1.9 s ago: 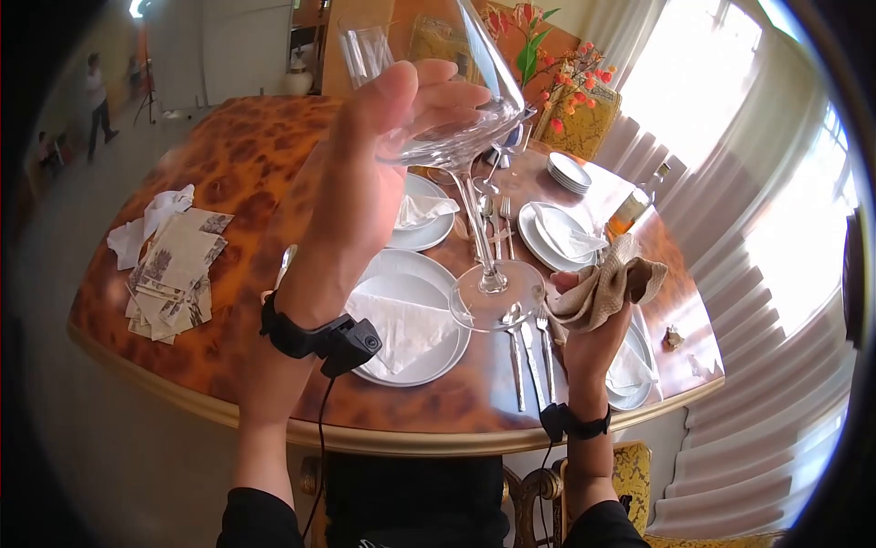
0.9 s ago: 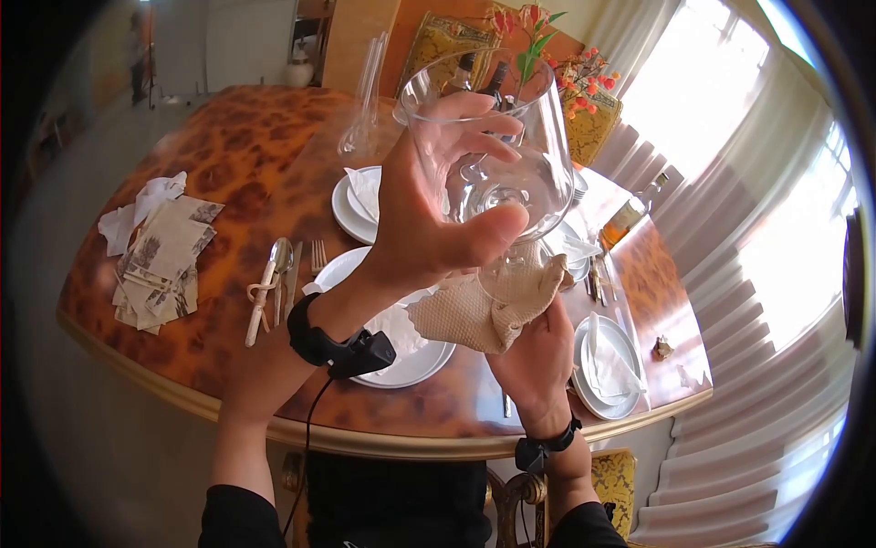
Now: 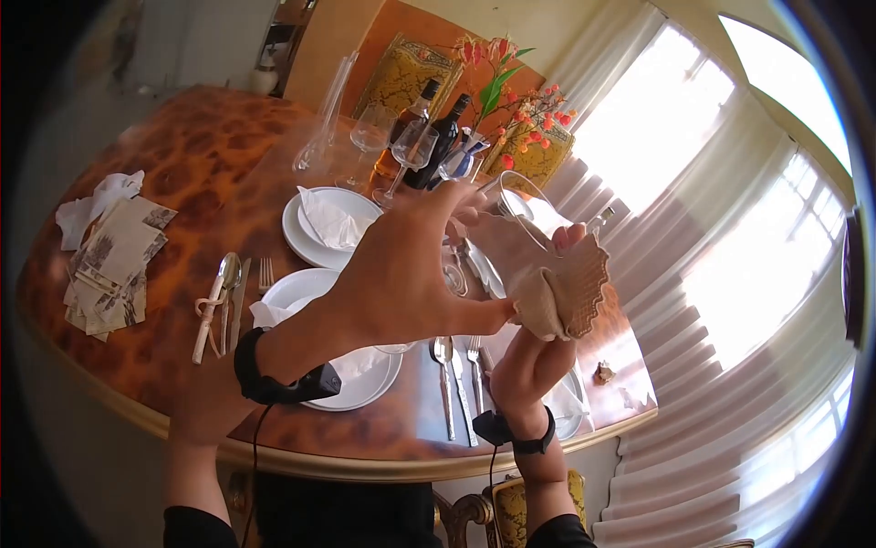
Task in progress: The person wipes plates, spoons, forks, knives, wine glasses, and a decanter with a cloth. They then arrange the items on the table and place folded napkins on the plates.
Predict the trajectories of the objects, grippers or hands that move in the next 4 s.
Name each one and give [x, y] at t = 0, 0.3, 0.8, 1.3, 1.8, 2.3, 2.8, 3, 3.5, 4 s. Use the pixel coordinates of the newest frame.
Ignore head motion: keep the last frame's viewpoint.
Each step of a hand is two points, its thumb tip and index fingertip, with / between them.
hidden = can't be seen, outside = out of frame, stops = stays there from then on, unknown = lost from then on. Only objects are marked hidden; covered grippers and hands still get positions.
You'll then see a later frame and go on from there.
clear wine glass: [495, 247] [475, 301] [475, 321] [476, 343] [496, 335] [491, 340] [502, 343] [489, 331] [505, 340] [474, 345]
beige wiping cloth: [561, 288] [540, 265] [532, 295] [528, 330] [532, 329] [509, 322] [505, 333] [495, 330] [541, 325] [530, 340]
left hand: [503, 314]/[488, 203] [487, 341]/[498, 245] [483, 350]/[503, 271] [476, 382]/[496, 301] [486, 379]/[515, 295] [487, 379]/[516, 299] [487, 413]/[548, 288] [484, 392]/[526, 289] [507, 378]/[564, 300] [474, 399]/[529, 299]
right hand: [532, 303]/[561, 254] [574, 284]/[587, 264] [489, 379]/[478, 336] [550, 355]/[555, 356] [554, 356]/[566, 354] [518, 379]/[499, 353] [527, 383]/[511, 366] [521, 386]/[511, 368] [515, 384]/[504, 349] [518, 391]/[493, 367]

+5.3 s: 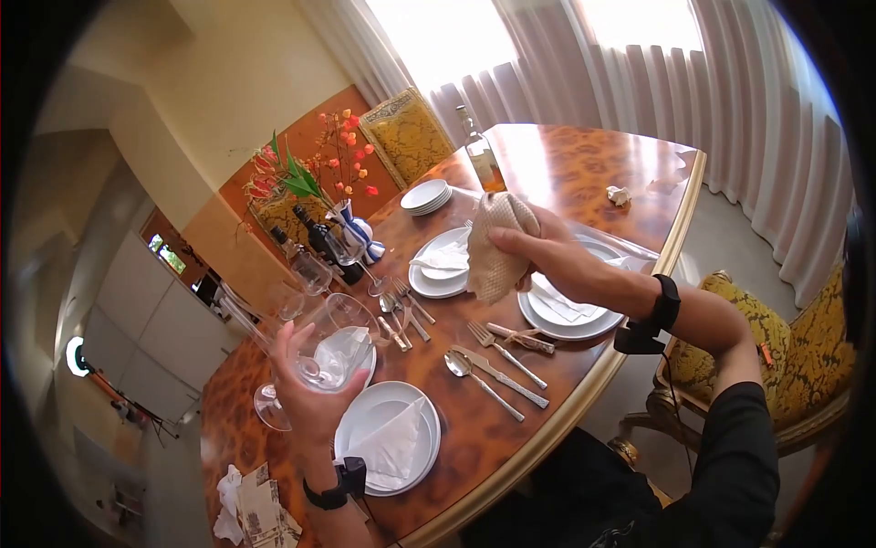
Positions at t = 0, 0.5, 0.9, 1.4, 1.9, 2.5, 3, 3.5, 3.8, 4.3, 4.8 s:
clear wine glass: [323, 356] [266, 388] [203, 467] [200, 518] [243, 426] [362, 176] [384, 220] stops
beige wiping cloth: [498, 244] [574, 189] [382, 274] [257, 480] stops
left hand: [370, 371]/[295, 323] [269, 402]/[242, 358] [189, 491]/[186, 432] [176, 529]/[183, 498] [217, 441]/[220, 410] [225, 442]/[239, 426] [252, 445]/[258, 445] [256, 444]/[263, 446] stops
right hand: [495, 234]/[482, 226] [562, 176]/[554, 180] [349, 266]/[347, 274] [222, 453]/[228, 450] [238, 455]/[237, 373] [344, 175]/[371, 145] [369, 222]/[387, 195] [371, 230]/[386, 203] [372, 230]/[388, 202] [373, 232]/[389, 203] [385, 227]/[398, 199]

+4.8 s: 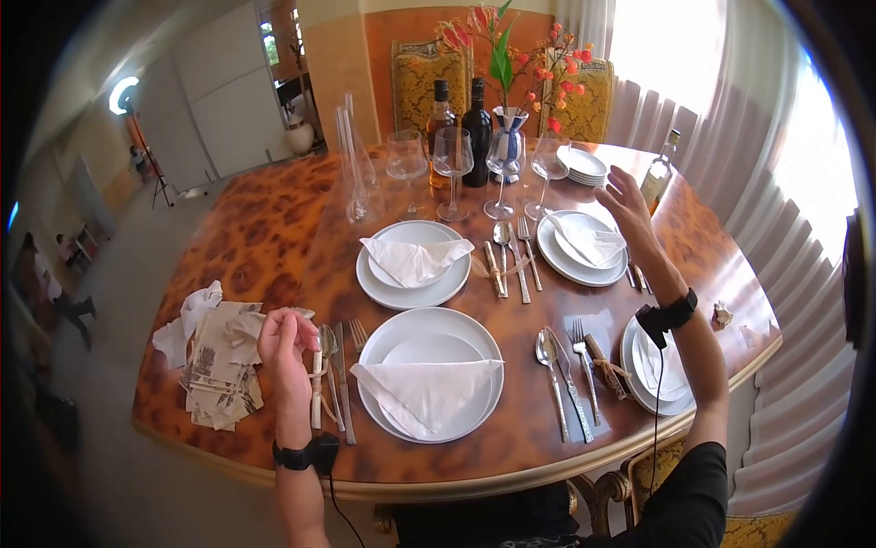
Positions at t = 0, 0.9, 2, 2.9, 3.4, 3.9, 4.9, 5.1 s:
white paper napkin: [426, 390] [426, 390] [432, 386] [418, 255] [409, 263] [465, 276] [442, 354] [435, 353]
white paper napkin: [415, 260] [415, 260] [415, 260] [415, 260] [408, 273] [477, 299] [443, 376] [434, 374]
left hand: [287, 314]/[297, 317] [321, 318]/[328, 320] [438, 382]/[430, 370] [415, 247]/[420, 241] [412, 265]/[411, 255] [457, 269]/[466, 254] [430, 338]/[437, 313] [420, 335]/[426, 311]
right hand: [597, 187]/[611, 169] [583, 275]/[575, 285] [562, 294]/[557, 304] [567, 295]/[560, 302] [561, 302]/[554, 310] [561, 310]/[544, 319] [573, 255]/[567, 250] [585, 243]/[584, 223]

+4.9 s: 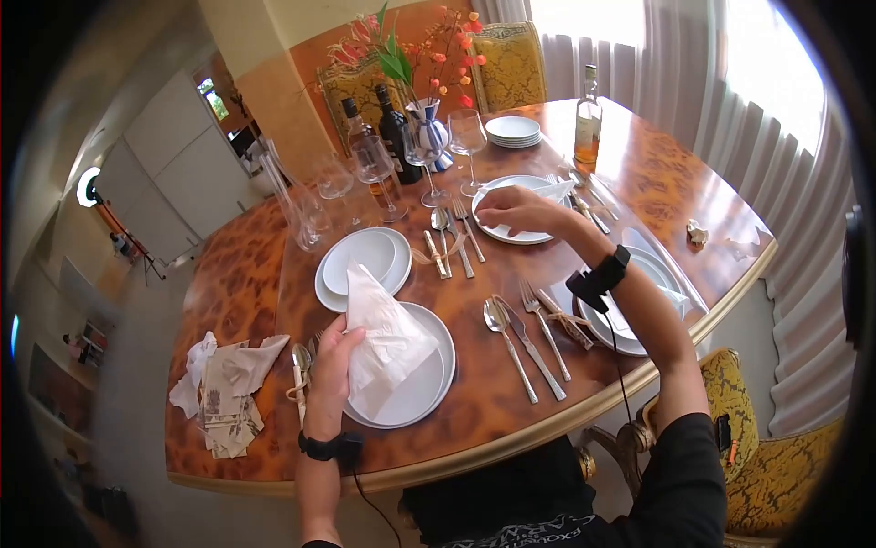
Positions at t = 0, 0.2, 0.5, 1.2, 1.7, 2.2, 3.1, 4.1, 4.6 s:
white paper napkin: [383, 342] [376, 344] [374, 342] [377, 341] [376, 340] [378, 342] [382, 342] [410, 347] [410, 347]
white paper napkin: [545, 196] [545, 196] [527, 198] [632, 279] [630, 286] [643, 284] [743, 205] [640, 283] [639, 299]
white paper napkin: [627, 297] [627, 297] [627, 297] [627, 297] [638, 299] [650, 294] [742, 220] [637, 297] [622, 301]
left hand: [364, 330]/[370, 308] [357, 330]/[362, 308] [356, 330]/[361, 311] [356, 331]/[362, 311] [355, 331]/[361, 310] [356, 331]/[361, 311] [355, 328]/[364, 312] [601, 283]/[601, 279] [627, 270]/[628, 268]
right hand: [484, 219]/[483, 216] [519, 204]/[514, 185] [526, 209]/[526, 186] [625, 276]/[622, 262] [630, 304]/[638, 265] [643, 284]/[644, 271] [753, 197]/[739, 193] [655, 265]/[637, 261] [655, 278]/[643, 268]

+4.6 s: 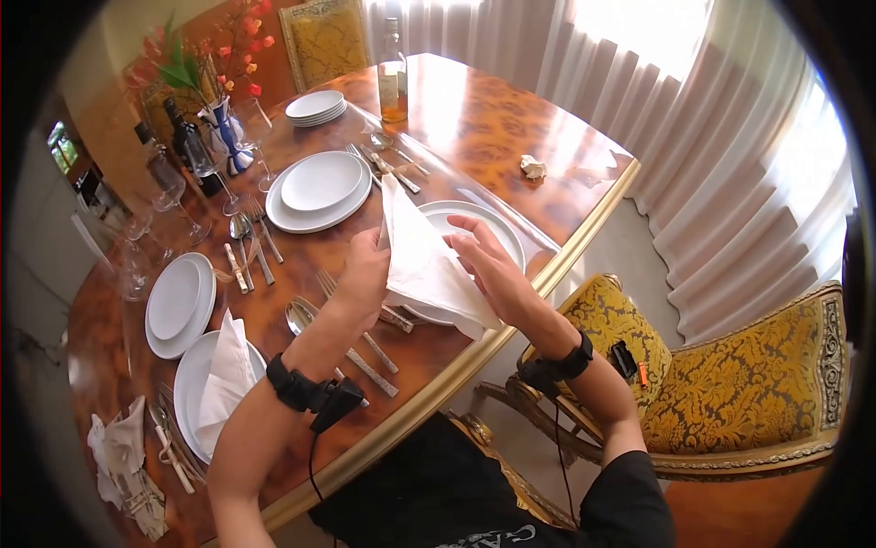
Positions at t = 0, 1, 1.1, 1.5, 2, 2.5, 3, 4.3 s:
white paper napkin: [438, 267] [488, 191] [512, 165] [511, 180] [507, 188] stops
white paper napkin: [427, 271] [383, 267] [383, 264] [383, 264] [420, 208] [429, 215] [476, 143] [496, 180]
left hand: [416, 236]/[423, 232] [364, 248]/[373, 239] [363, 244]/[372, 236] [363, 247]/[372, 239] [406, 191]/[426, 197] [397, 189]/[417, 202] [387, 156]/[392, 162] [225, 394]/[211, 381]
right hand: [457, 236]/[448, 225] [523, 167]/[502, 162] [543, 143]/[522, 141] [521, 156]/[521, 155] [426, 278]/[436, 210] [464, 207]/[440, 210] [524, 112]/[505, 118] [225, 366]/[226, 343]

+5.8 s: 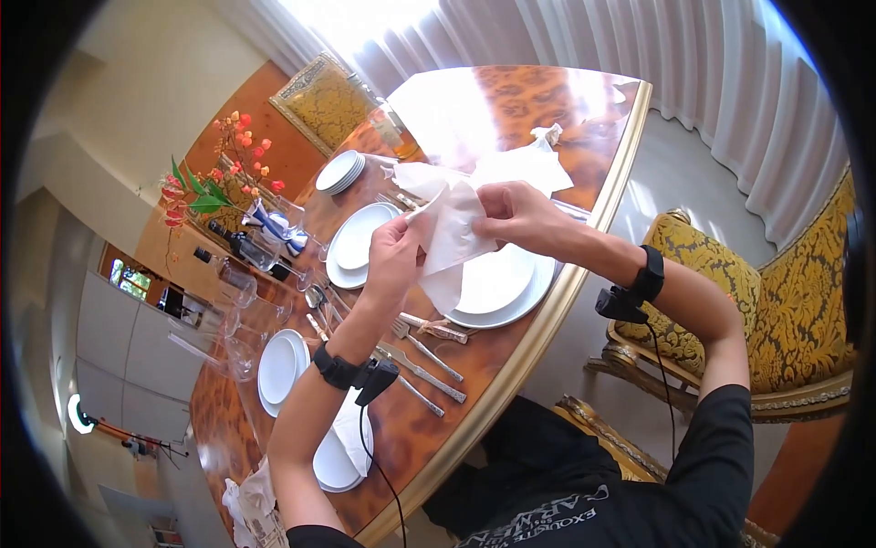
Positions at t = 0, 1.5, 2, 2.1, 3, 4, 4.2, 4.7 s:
white paper napkin: [446, 230] [512, 180] [520, 172] stops
white paper napkin: [353, 436] [353, 436] [353, 436] [329, 428] [319, 408] [352, 393] [375, 342] [473, 98]
left hand: [425, 214]/[437, 212] [306, 438]/[294, 426] [336, 426]/[324, 413] [325, 423]/[316, 411] [360, 447]/[307, 385] [336, 403]/[339, 391] [324, 413]/[325, 403] [264, 437]/[272, 429]
right hand: [476, 223]/[460, 216] [468, 186]/[466, 174] [342, 409]/[334, 382] [335, 405]/[330, 378] [335, 395]/[315, 333] [392, 338]/[399, 326] [387, 277]/[394, 263] [495, 96]/[495, 99]

